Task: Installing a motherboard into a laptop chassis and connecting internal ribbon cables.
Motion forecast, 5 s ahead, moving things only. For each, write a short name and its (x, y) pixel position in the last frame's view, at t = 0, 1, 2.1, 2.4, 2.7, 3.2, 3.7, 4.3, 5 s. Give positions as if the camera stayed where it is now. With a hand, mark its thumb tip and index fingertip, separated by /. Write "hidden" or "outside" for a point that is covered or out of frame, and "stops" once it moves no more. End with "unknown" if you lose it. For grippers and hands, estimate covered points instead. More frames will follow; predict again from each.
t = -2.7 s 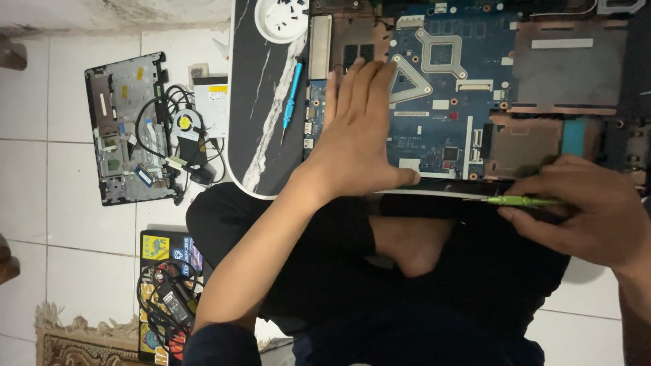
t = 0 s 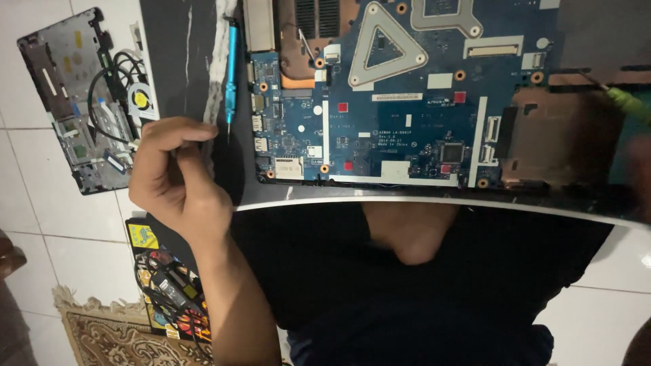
left hand: (195, 150)/(207, 137) (279, 166)/(280, 151) (441, 200)/(434, 189) (449, 205)/(440, 187) (446, 203)/(439, 187) (442, 199)/(443, 191) (447, 201)/(444, 191) (444, 204)/(452, 187) (457, 217)/(460, 195)

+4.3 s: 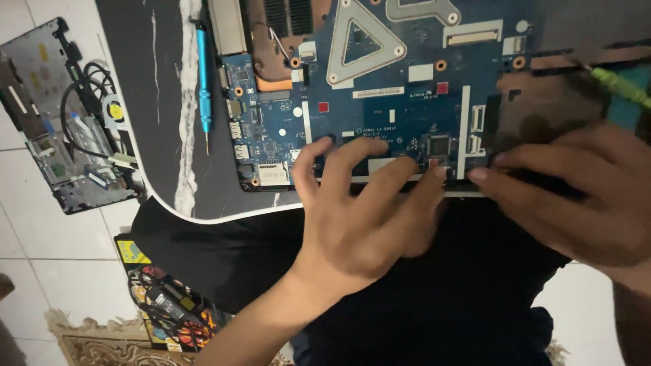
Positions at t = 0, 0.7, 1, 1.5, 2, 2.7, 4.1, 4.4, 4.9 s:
left hand: (431, 188)/(435, 171) (445, 201)/(445, 178) (438, 193)/(440, 177) (434, 195)/(440, 178) (431, 201)/(438, 182) (411, 200)/(405, 166) (439, 112)/outside (453, 74)/outside (448, 54)/outside
right hand: (511, 188)/(482, 182) (511, 194)/(484, 188) (508, 195)/(486, 189) (508, 195)/(484, 189) (512, 199)/(480, 191) (515, 189)/(492, 174) (494, 180)/(540, 51) (504, 191)/(535, 53) (502, 198)/(531, 44)

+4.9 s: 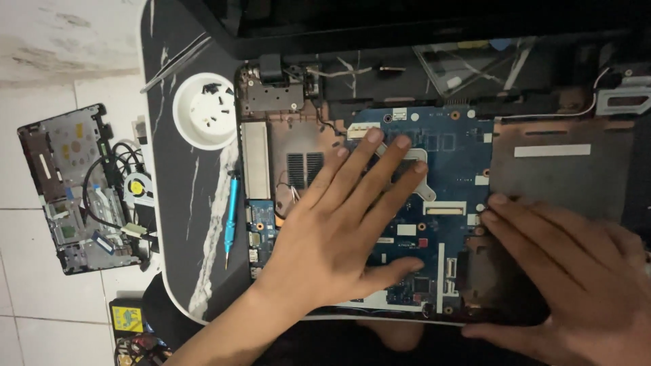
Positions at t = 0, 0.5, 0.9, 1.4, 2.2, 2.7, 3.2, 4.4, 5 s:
green screwdriver: hidden (559, 258) (597, 255) (624, 249) outside outside outside hidden hidden
black display cable with connector: (327, 122) (327, 122) (327, 122) (327, 122) (327, 122) (327, 122) (327, 122) (327, 122) (331, 138)
left hand: (422, 260)/(419, 166) (416, 276)/(411, 187) (304, 276)/(289, 240) (283, 298)/(270, 260) (287, 295)/(273, 250) (347, 244)/(340, 191) (392, 222)/(369, 155) (243, 257)/(235, 236) (237, 256)/(233, 234)
right hand: (470, 341)/(491, 225) (564, 313)/(571, 260) (611, 282)/(603, 253) outside/(647, 210) (564, 284)/(560, 250) (474, 223)/(474, 184) (489, 203)/(493, 156) (525, 236)/(533, 197) (336, 151)/(341, 136)

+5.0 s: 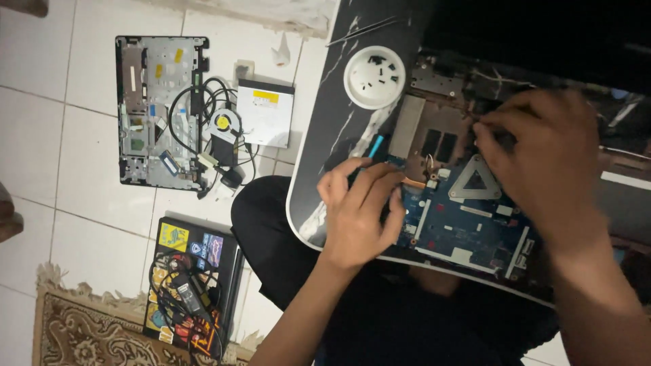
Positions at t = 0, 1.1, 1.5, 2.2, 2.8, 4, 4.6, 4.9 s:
black display cable with connector: (476, 117) (477, 98) (480, 97) (477, 111) (464, 109) (478, 108) (482, 108) (476, 103)
left hand: (396, 194)/(400, 175) (453, 91)/(474, 58) (460, 92)/(478, 59) (457, 94)/(483, 66) (459, 87)/(485, 61) (464, 92)/(466, 82) (461, 94)/(474, 84) (465, 89)/(468, 84)
right hand: (484, 128)/(494, 118) (496, 116)/(487, 98) (492, 106)/(488, 95) (474, 131)/(478, 112) (452, 144)/(454, 116) (492, 131)/(489, 117) (506, 139)/(493, 124) (490, 137)/(482, 121)

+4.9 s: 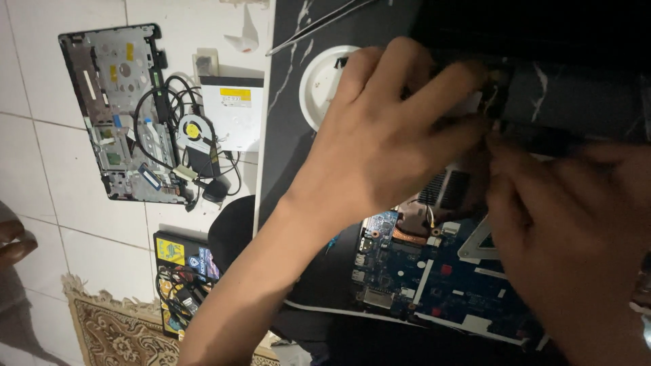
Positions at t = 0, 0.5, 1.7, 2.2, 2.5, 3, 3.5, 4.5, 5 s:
black display cable with connector: (492, 130) (540, 143) (492, 136) (495, 127) (498, 145) (569, 119) (551, 114) hidden hidden
left hand: (469, 127)/(474, 121) (463, 120)/(467, 111) (471, 132)/(482, 118) (470, 144)/(492, 106) (464, 126)/(480, 109) (460, 115)/(479, 97) (482, 120)/(502, 94) (452, 112)/(460, 108) (451, 107)/(477, 75)
right hand: (514, 169)/(503, 147) (538, 167)/(547, 140) (524, 182)/(509, 174) (499, 177)/(504, 146) (508, 165)/(516, 143) (586, 137)/(592, 122) (580, 128)/(574, 107) (603, 128)/(587, 106) (613, 132)/(601, 109)

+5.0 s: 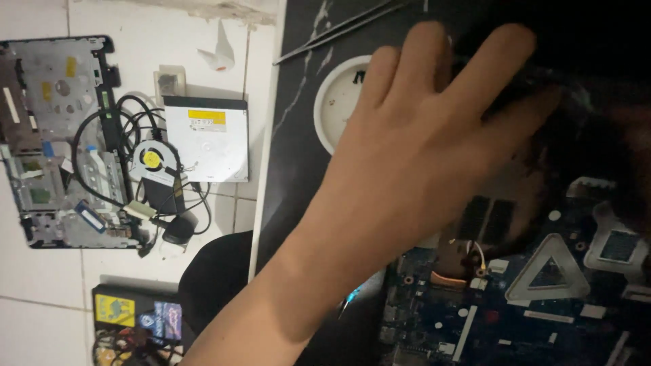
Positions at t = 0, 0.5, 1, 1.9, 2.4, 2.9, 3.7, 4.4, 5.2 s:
black display cable with connector: hidden (619, 139) (561, 143) (596, 169) (576, 174) (592, 162) (627, 170) (586, 200) (565, 195)
left hand: (505, 120)/(539, 85) (490, 114)/(517, 105) (506, 109)/(542, 93) (471, 125)/(540, 68) (515, 103)/(582, 63) (516, 98)/(566, 55) (520, 101)/(588, 64) (541, 116)/(544, 98) (541, 133)/(571, 109)
right hand: (623, 147)/(602, 125) (637, 168)/(642, 112) (584, 173)/(572, 139) (574, 173)/(584, 142) (540, 196)/(556, 159) (566, 182)/(580, 161) (602, 167)/(603, 141) (567, 180)/(554, 164) (540, 200)/(554, 180)

